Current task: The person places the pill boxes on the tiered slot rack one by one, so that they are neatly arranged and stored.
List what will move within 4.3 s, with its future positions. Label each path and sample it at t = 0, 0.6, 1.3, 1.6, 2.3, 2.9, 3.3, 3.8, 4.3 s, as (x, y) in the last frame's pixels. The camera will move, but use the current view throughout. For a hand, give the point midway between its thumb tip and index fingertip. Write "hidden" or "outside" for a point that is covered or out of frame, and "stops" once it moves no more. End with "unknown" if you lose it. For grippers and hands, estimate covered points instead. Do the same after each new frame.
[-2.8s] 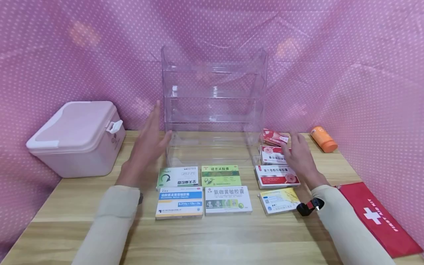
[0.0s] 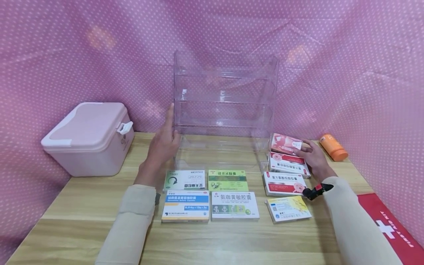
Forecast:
red pill box with figure picture: (287, 144) (288, 144) (288, 141) (288, 140) (289, 137) (292, 132) (295, 125) (305, 116) (315, 92)
right hand: (294, 144) (296, 144) (296, 141) (295, 139) (297, 137) (300, 134) (303, 128) (313, 121) (323, 101)

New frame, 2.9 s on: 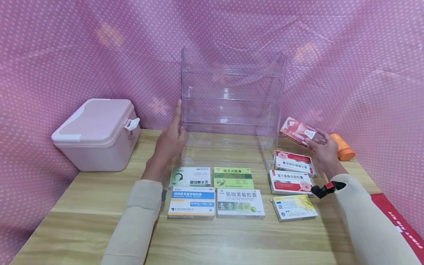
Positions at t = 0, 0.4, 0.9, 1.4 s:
red pill box with figure picture: (298, 131) (301, 124) (312, 114) (323, 90)
right hand: (307, 133) (310, 126) (320, 120) (331, 99)

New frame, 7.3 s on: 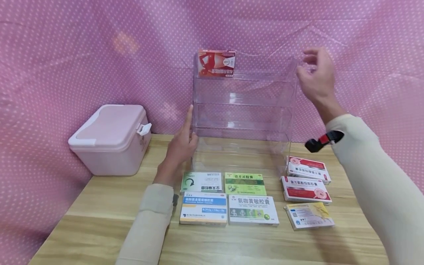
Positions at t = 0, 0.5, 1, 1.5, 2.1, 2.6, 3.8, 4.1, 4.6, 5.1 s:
red and white pill box: (308, 169) (308, 169) (310, 167) (312, 168) (312, 168) (316, 168) (318, 155) (318, 154) (318, 148) (319, 144)
right hand: (296, 61) (312, 126) (311, 163) (325, 172) (326, 170) (329, 168) (330, 157) (330, 157) (331, 150) (332, 147)

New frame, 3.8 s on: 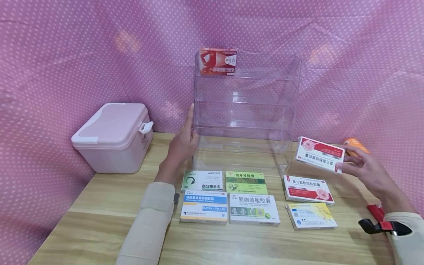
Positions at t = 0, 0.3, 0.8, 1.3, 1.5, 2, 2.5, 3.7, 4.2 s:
red and white pill box: (320, 155) (320, 153) (321, 147) (322, 143) (322, 142) (322, 137) (319, 123) (294, 57) (277, 43)
right hand: (333, 157) (333, 156) (333, 149) (335, 146) (335, 145) (336, 140) (335, 126) (312, 59) (294, 41)

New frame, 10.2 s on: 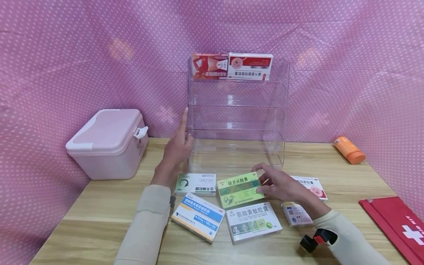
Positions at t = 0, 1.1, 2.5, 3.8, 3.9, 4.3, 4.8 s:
lime green pill box: (240, 189) (243, 176) (247, 114) (242, 86) (238, 90) (218, 91) (211, 91)
right hand: (250, 181) (255, 169) (261, 114) (256, 83) (252, 85) (233, 87) (226, 89)

